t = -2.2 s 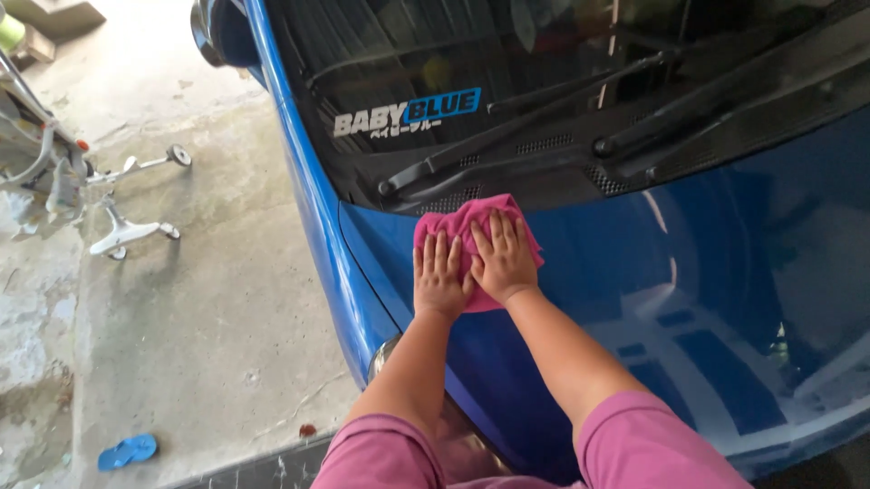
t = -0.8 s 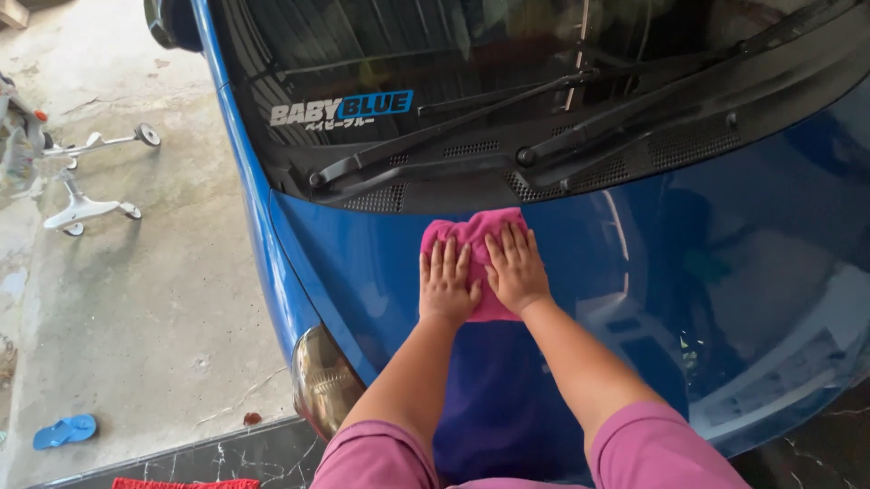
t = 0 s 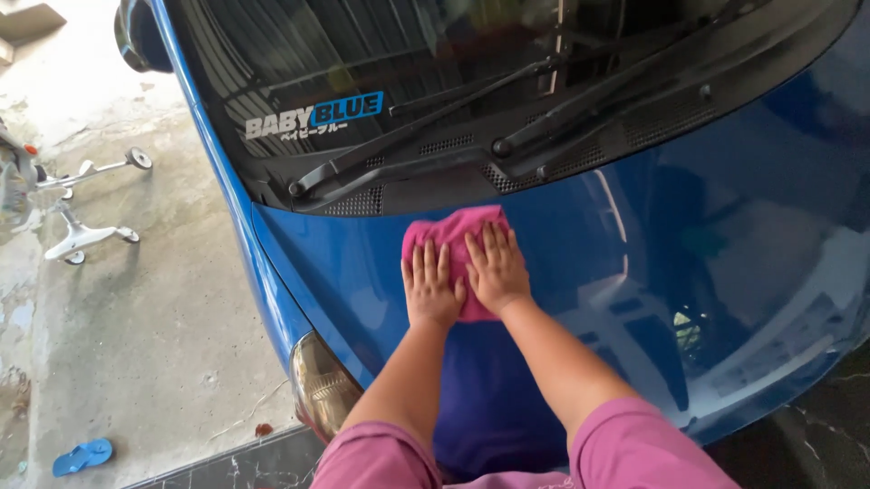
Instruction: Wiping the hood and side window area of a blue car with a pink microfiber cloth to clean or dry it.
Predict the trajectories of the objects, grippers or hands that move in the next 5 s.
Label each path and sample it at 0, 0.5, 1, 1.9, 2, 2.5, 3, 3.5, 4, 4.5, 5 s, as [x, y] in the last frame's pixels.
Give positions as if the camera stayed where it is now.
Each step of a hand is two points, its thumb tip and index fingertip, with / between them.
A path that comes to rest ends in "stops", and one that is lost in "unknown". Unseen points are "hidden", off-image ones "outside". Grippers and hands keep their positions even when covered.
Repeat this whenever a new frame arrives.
pink microfiber cloth: [459, 261] [499, 347] [511, 273] [498, 227] [500, 229] [523, 311] [564, 311] [545, 219] [543, 208] [590, 276] [615, 312]
left hand: [461, 279]/[446, 243] [501, 366]/[484, 328] [514, 295]/[496, 254] [503, 246]/[486, 204] [503, 250]/[487, 209] [523, 328]/[508, 290] [565, 330]/[547, 292] [548, 236]/[531, 194] [545, 224]/[529, 182] [588, 295]/[572, 256] [610, 329]/[592, 291]
right hand: [467, 262]/[465, 231] [506, 350]/[503, 320] [518, 272]/[516, 240] [507, 224]/[506, 191] [509, 229]/[509, 197] [532, 311]/[530, 279] [572, 311]/[571, 280] [552, 214]/[552, 183] [551, 205]/[551, 172] [599, 276]/[600, 245] [623, 311]/[624, 279]

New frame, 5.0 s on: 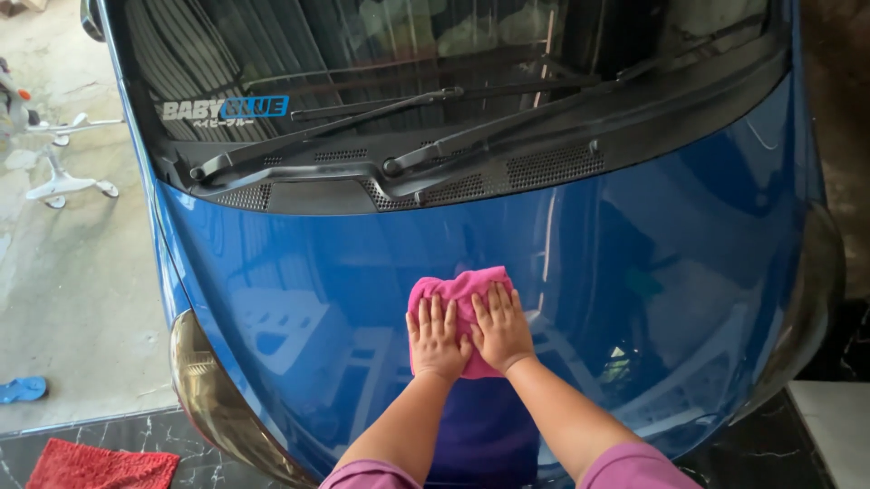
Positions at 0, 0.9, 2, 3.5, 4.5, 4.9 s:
pink microfiber cloth: [465, 321] [430, 217] [509, 318] [527, 277] [571, 201] [568, 183]
left hand: [466, 337]/[452, 298] [434, 238]/[420, 197] [514, 332]/[497, 296] [525, 295]/[516, 256] [571, 217]/[557, 175] [570, 198]/[553, 157]
right hand: [468, 321]/[470, 290] [436, 220]/[435, 182] [517, 321]/[517, 288] [537, 277]/[538, 244] [576, 199]/[585, 164] [575, 180]/[581, 148]

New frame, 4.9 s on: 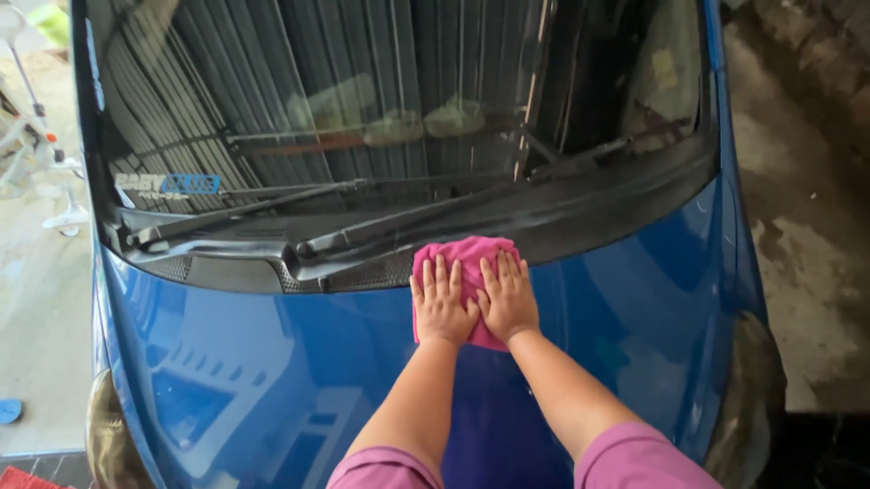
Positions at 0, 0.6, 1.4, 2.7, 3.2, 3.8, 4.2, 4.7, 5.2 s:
pink microfiber cloth: [469, 289] [487, 342] [511, 367] [516, 364] [487, 415] [390, 380] [334, 350] [331, 378] [333, 424]
left hand: [472, 303]/[457, 260] [489, 352]/[479, 310] [512, 383]/[498, 340] [520, 376]/[510, 334] [490, 427]/[482, 385] [392, 395]/[380, 356] [334, 370]/[321, 331] [338, 396]/[319, 357] [338, 443]/[320, 403]
right hand: [475, 287]/[480, 256] [495, 341]/[504, 309] [517, 367]/[528, 334] [526, 363]/[532, 330] [498, 415]/[504, 383] [394, 382]/[397, 349] [334, 356]/[332, 321] [334, 385]/[331, 350] [332, 433]/[327, 399]

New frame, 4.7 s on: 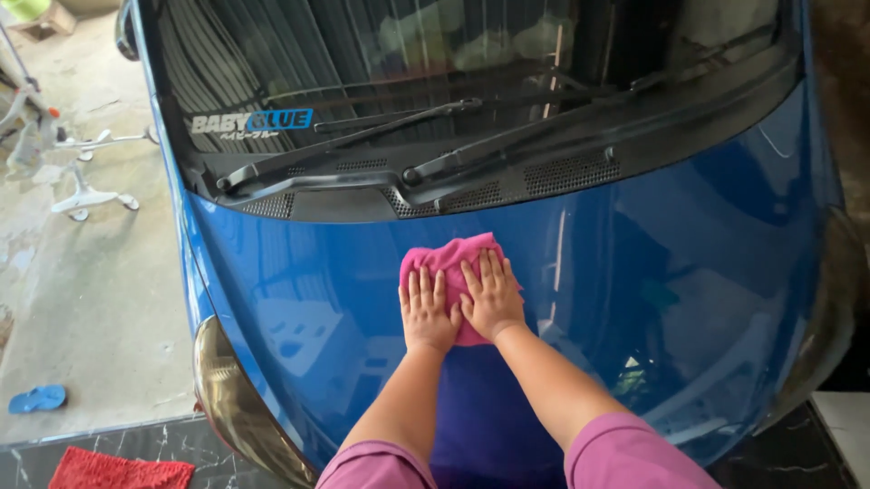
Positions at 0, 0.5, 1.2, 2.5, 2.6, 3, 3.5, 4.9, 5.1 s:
pink microfiber cloth: [457, 287] [459, 332] [367, 285] [335, 326] [328, 327] [293, 290] [296, 283] [100, 332] [8, 346]
left hand: [459, 306]/[440, 270] [460, 352]/[439, 317] [370, 307]/[355, 270] [334, 346]/[323, 312] [326, 342]/[318, 307] [288, 304]/[288, 269] [279, 278]/[285, 266] [103, 331]/[96, 314] [13, 344]/[1, 326]
right hand: [461, 292]/[460, 257] [461, 338]/[458, 305] [364, 290]/[359, 256] [334, 331]/[332, 300] [326, 328]/[328, 299] [290, 292]/[298, 265] [317, 286]/[317, 266] [107, 338]/[87, 320] [15, 349]/outside

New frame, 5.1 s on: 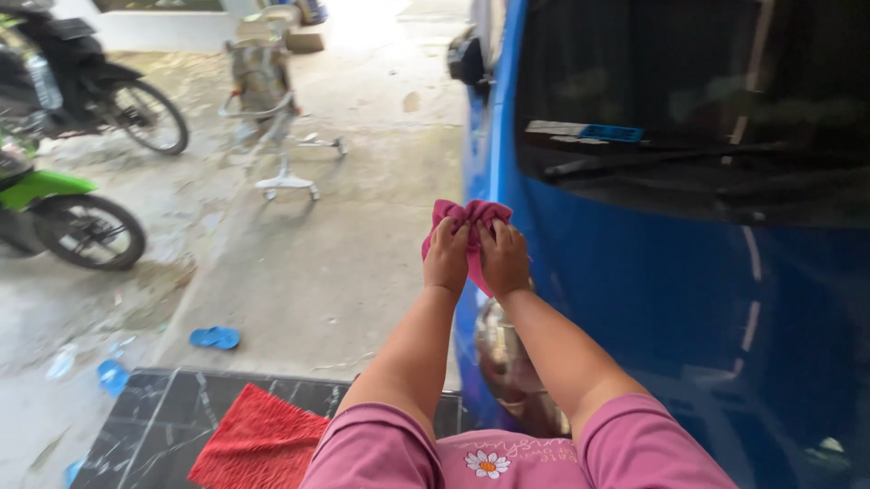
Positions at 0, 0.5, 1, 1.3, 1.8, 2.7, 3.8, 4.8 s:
pink microfiber cloth: [469, 236] [369, 237] [353, 221] [348, 213] [334, 169] [494, 133] [520, 144] [518, 189]
left hand: [459, 238]/[468, 220] [360, 243]/[363, 222] [346, 230]/[346, 210] [340, 228]/[337, 205] [324, 183]/[327, 159] [487, 135]/[495, 116] [519, 140]/[534, 127] [519, 190]/[539, 183]
right hand: [481, 239]/[477, 219] [382, 234]/[373, 218] [365, 219]/[353, 204] [355, 210]/[343, 196] [337, 168]/[329, 152] [500, 139]/[505, 122] [529, 151]/[548, 141] [525, 198]/[549, 194]

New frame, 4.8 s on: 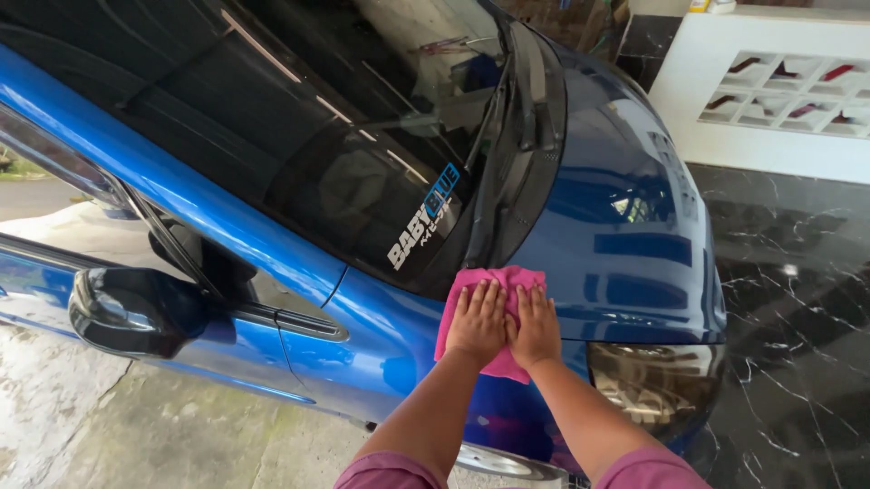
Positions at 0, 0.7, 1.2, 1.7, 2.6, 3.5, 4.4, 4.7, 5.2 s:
pink microfiber cloth: [492, 319] [432, 307] [482, 330] [530, 326] [371, 279] [434, 303] [429, 302] [424, 300] [474, 320]
left hand: [504, 318]/[506, 288] [440, 305]/[432, 278] [492, 333]/[486, 307] [543, 323]/[537, 297] [379, 275]/[371, 248] [441, 307]/[436, 279] [433, 306]/[426, 277] [428, 307]/[422, 279] [479, 327]/[477, 297]
right hand: [506, 314]/[518, 283] [442, 302]/[454, 268] [494, 327]/[507, 297] [544, 320]/[558, 293] [385, 270]/[401, 249] [446, 303]/[458, 272] [437, 302]/[453, 274] [431, 303]/[448, 273] [482, 326]/[500, 294]

